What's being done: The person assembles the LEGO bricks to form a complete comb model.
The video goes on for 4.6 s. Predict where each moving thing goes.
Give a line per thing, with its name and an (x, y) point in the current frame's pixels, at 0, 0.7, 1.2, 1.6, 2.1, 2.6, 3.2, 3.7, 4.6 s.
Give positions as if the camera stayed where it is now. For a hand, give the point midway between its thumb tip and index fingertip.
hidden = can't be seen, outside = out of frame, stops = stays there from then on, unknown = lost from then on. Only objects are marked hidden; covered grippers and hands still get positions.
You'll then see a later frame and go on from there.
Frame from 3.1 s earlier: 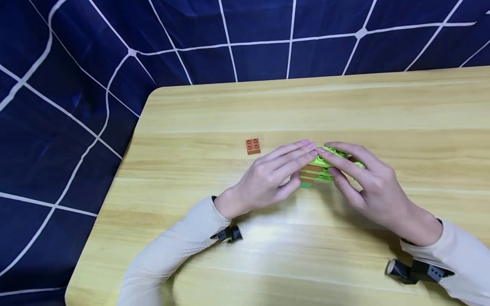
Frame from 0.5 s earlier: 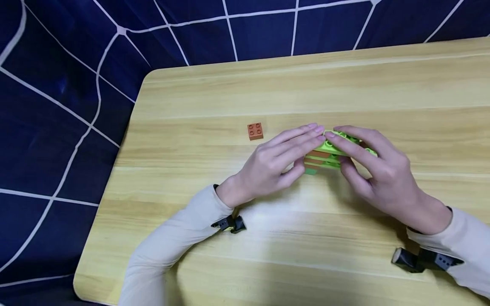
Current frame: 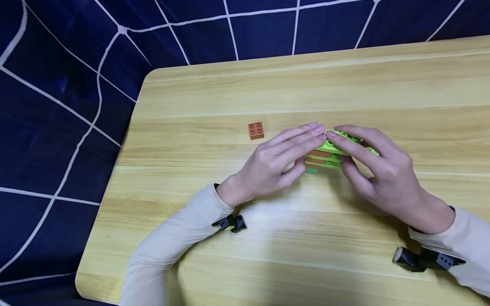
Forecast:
lime green 2x4 LEGO plate: (335, 141) (336, 142) (338, 142) (338, 142) (341, 143) stops
brown 2x2 LEGO brick: (256, 130) (256, 130) (256, 130) (256, 130) (256, 130) (256, 130) (257, 133) (257, 134) (322, 143)
green and brown LEGO comb stack: (322, 160) (322, 161) (326, 161) (325, 162) (328, 164) stops
right hand: (345, 144) (345, 147) (350, 148) (348, 147) (356, 146) (386, 146) (367, 155) (368, 157) (364, 156)

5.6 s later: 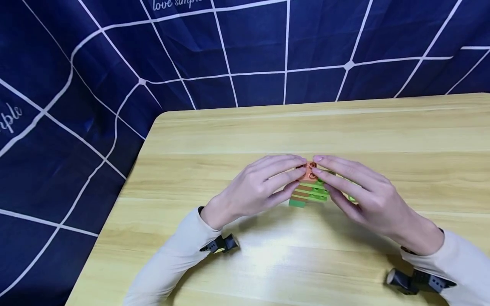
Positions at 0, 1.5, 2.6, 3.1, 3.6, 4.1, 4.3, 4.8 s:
lime green 2x4 LEGO plate: (352, 191) hidden (355, 184) (359, 182) (360, 173) (361, 162) (355, 163) (343, 177)
right hand: (328, 180) (323, 180) (360, 176) (363, 177) (366, 171) (369, 162) (361, 164) (347, 177)

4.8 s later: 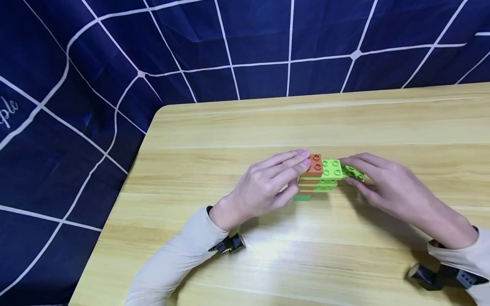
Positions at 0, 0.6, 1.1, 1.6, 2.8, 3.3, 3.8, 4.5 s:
lime green 2x4 LEGO plate: (349, 172) (347, 164) (346, 162) (351, 158) (346, 160) (345, 159) (339, 158) (352, 151)
left hand: (311, 171) (310, 171) (310, 171) (311, 170) (310, 170) (309, 169) (307, 163) (309, 165)
right hand: (353, 172) (349, 165) (355, 166) (362, 160) (358, 167) (355, 166) (355, 167) (364, 157)

